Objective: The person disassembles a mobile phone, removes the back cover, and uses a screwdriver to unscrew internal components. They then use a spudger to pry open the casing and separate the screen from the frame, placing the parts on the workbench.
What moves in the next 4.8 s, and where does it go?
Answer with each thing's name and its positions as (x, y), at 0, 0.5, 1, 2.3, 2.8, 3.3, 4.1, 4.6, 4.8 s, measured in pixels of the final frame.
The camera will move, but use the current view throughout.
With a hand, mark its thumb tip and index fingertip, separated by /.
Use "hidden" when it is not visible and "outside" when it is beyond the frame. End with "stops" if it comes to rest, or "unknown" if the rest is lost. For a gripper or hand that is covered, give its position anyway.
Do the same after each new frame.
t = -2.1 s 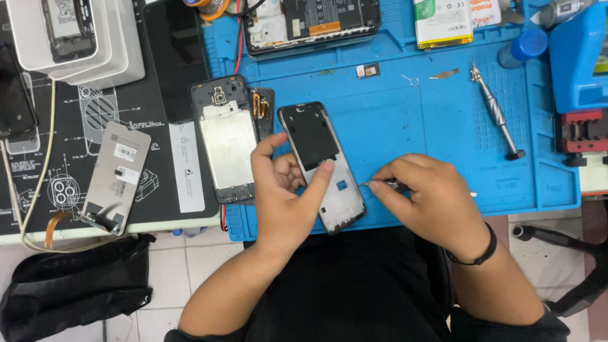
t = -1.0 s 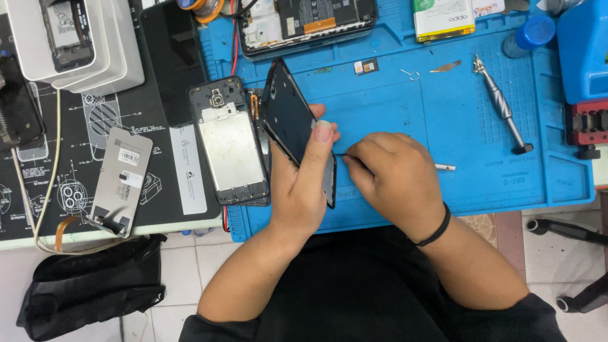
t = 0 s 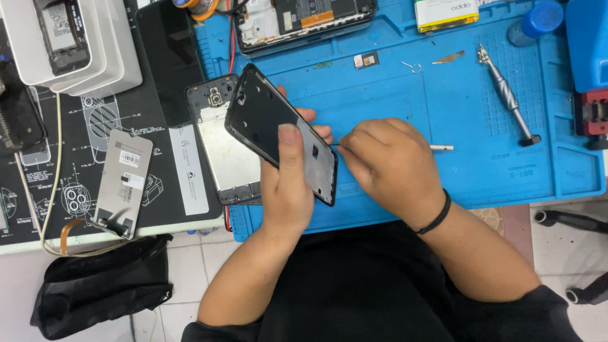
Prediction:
phone mid-frame with black and silver plate: (282, 135) (283, 136) (285, 145) (305, 178) (306, 180) (306, 179) (307, 180) (299, 181) (310, 184)
slim silver craft knife: (391, 146) (400, 151) (403, 155) (458, 109) (452, 110) (461, 112) stops
left hand: (283, 132)/(282, 91) (283, 135)/(285, 92) (296, 158)/(285, 100) (249, 159)/(330, 146) (253, 163)/(333, 150) (255, 161)/(333, 150) (262, 160)/(338, 161) (262, 166)/(333, 166) (284, 174)/(343, 170)
right hand: (342, 151)/(348, 148) (347, 160)/(349, 152) (350, 161)/(360, 158) (439, 110)/(447, 102) (432, 95)/(445, 87) outside outside outside outside

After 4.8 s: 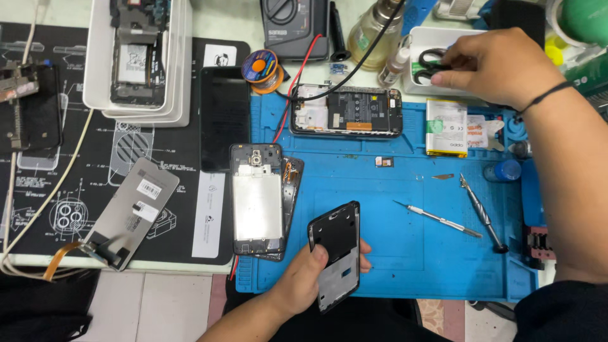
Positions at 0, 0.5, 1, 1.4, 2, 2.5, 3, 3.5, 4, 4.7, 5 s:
phone mid-frame with black and silver plate: (336, 255) (338, 253) (336, 249) (339, 250) (347, 247) (347, 253) (348, 251) (347, 253) (352, 247) (342, 236) (367, 243)
black and yellow toothbrush: outside outside (607, 212) outside (443, 220) (411, 218) (447, 209) (444, 271) (439, 290) (441, 275) (455, 222)
left hand: (320, 243)/(361, 245) (310, 245)/(358, 233) (295, 234)/(352, 220) (297, 222)/(364, 223) (339, 234)/(351, 204) (341, 237)/(326, 181) (343, 237)/(323, 179) (342, 239)/(333, 182) (348, 228)/(363, 201) (335, 218)/(353, 187) (362, 227)/(375, 191)
right hand: (435, 81)/(449, 60) outside (600, 229)/outside outside (429, 218)/(418, 192) (410, 217)/(379, 196) (438, 201)/(410, 180) (442, 261)/(402, 251) (440, 285)/(397, 283) (446, 285)/(410, 282) (453, 221)/(429, 211)

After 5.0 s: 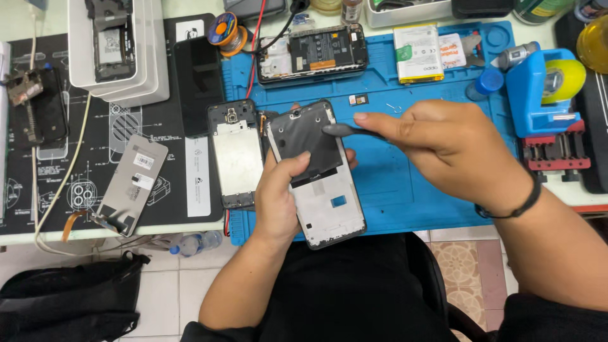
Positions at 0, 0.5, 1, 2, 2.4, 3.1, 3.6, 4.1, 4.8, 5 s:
phone mid-frame with black and silver plate: (315, 175) (310, 158) (292, 149) (276, 153) (311, 160) (311, 164) (291, 159) (265, 151) (263, 153) (270, 154)
black and yellow toothbrush: (399, 140) (424, 179) (405, 213) (408, 201) (366, 171) (351, 198) (367, 235) (374, 239) (383, 212) (377, 227)
left hand: (303, 156)/(323, 125) (296, 144)/(278, 89) (267, 135)/(241, 89) (199, 144)/(235, 93) (245, 149)/(270, 101) (249, 151)/(281, 104) (217, 153)/(251, 100) (192, 159)/(216, 103) (188, 160)/(247, 111) (196, 159)/(251, 110)
right hand: (405, 143)/(370, 131) (439, 182)/(393, 171) (403, 226)/(371, 209) (399, 198)/(378, 176) (358, 179)/(347, 145) (337, 203)/(315, 168) (352, 239)/(326, 211) (363, 249)/(337, 220) (373, 217)/(345, 197) (374, 224)/(349, 210)

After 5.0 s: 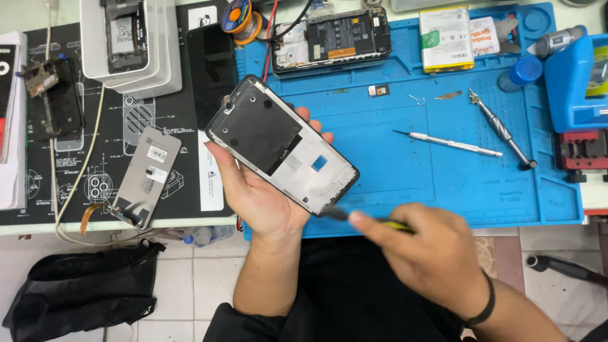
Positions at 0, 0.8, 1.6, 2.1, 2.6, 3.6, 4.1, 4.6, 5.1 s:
phone mid-frame with black and silver plate: (282, 145) (291, 147) (334, 167) (334, 165) (312, 167) (300, 151) (305, 156) (313, 172) (331, 190)
black and yellow toothbrush: (394, 224) (447, 175) (416, 114) (388, 141) (414, 197) (390, 241) (464, 196) (544, 141) (531, 145)
left hand: (207, 150)/(264, 99) (220, 149)/(281, 105) (270, 150)/(302, 102) (268, 153)/(302, 109) (240, 153)/(300, 110) (222, 153)/(281, 102) (234, 155)/(295, 110) (259, 156)/(316, 130) (277, 166)/(311, 129)
right hand: (390, 221)/(364, 205) (425, 178)/(407, 147) (407, 127)/(380, 88) (396, 149)/(371, 117) (405, 202)/(383, 173) (383, 243)/(362, 220) (454, 201)/(441, 172) (528, 155)/(533, 125) (332, 201)/(328, 155)

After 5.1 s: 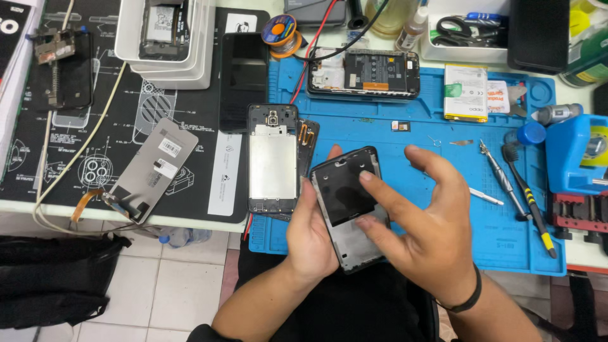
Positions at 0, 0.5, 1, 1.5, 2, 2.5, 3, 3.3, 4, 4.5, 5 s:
phone mid-frame with black and silver plate: (351, 209) (341, 209) (344, 219) (338, 219) (349, 220) (350, 216) (350, 216) (350, 217) (350, 218) (357, 224) (357, 228)
left hand: (302, 179)/(338, 149) (297, 174)/(349, 166) (303, 180)/(341, 163) (295, 180)/(344, 169) (305, 184)/(347, 163) (308, 182)/(347, 161) (308, 183)/(348, 160) (308, 184)/(344, 158) (310, 179)/(348, 159) (325, 188)/(355, 166) (329, 191)/(356, 170)
right hand: (361, 221)/(370, 177) (293, 149)/(293, 114) (206, 110)/(234, 28) (207, 109)/(240, 56) (400, 208)/(397, 167) (415, 234)/(420, 216) (403, 242)/(405, 226) (399, 242)/(402, 224) (400, 234)/(403, 218) (355, 215)/(366, 181) (355, 208)/(364, 177)

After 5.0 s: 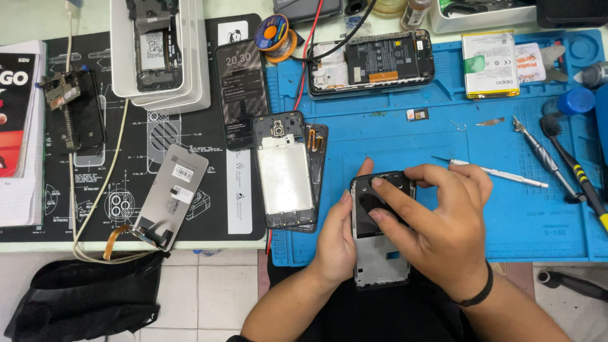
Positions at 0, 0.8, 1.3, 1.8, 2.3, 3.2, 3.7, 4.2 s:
phone mid-frame with black and silver plate: (381, 230) (382, 231) (383, 231) (383, 231) (381, 228) (380, 228) (365, 209) (344, 199)
left hand: (344, 195)/(372, 165) (344, 195)/(361, 164) (345, 195)/(359, 164) (345, 195)/(358, 164) (343, 190)/(359, 157) (341, 188)/(362, 155) (311, 180)/(339, 137) (291, 177)/(317, 137)
right hand: (374, 214)/(379, 181) (371, 216)/(377, 182) (370, 223)/(383, 182) (372, 222)/(386, 181) (409, 197)/(422, 168) (413, 204)/(413, 169) (400, 246)/(414, 202) (352, 296)/(344, 244)

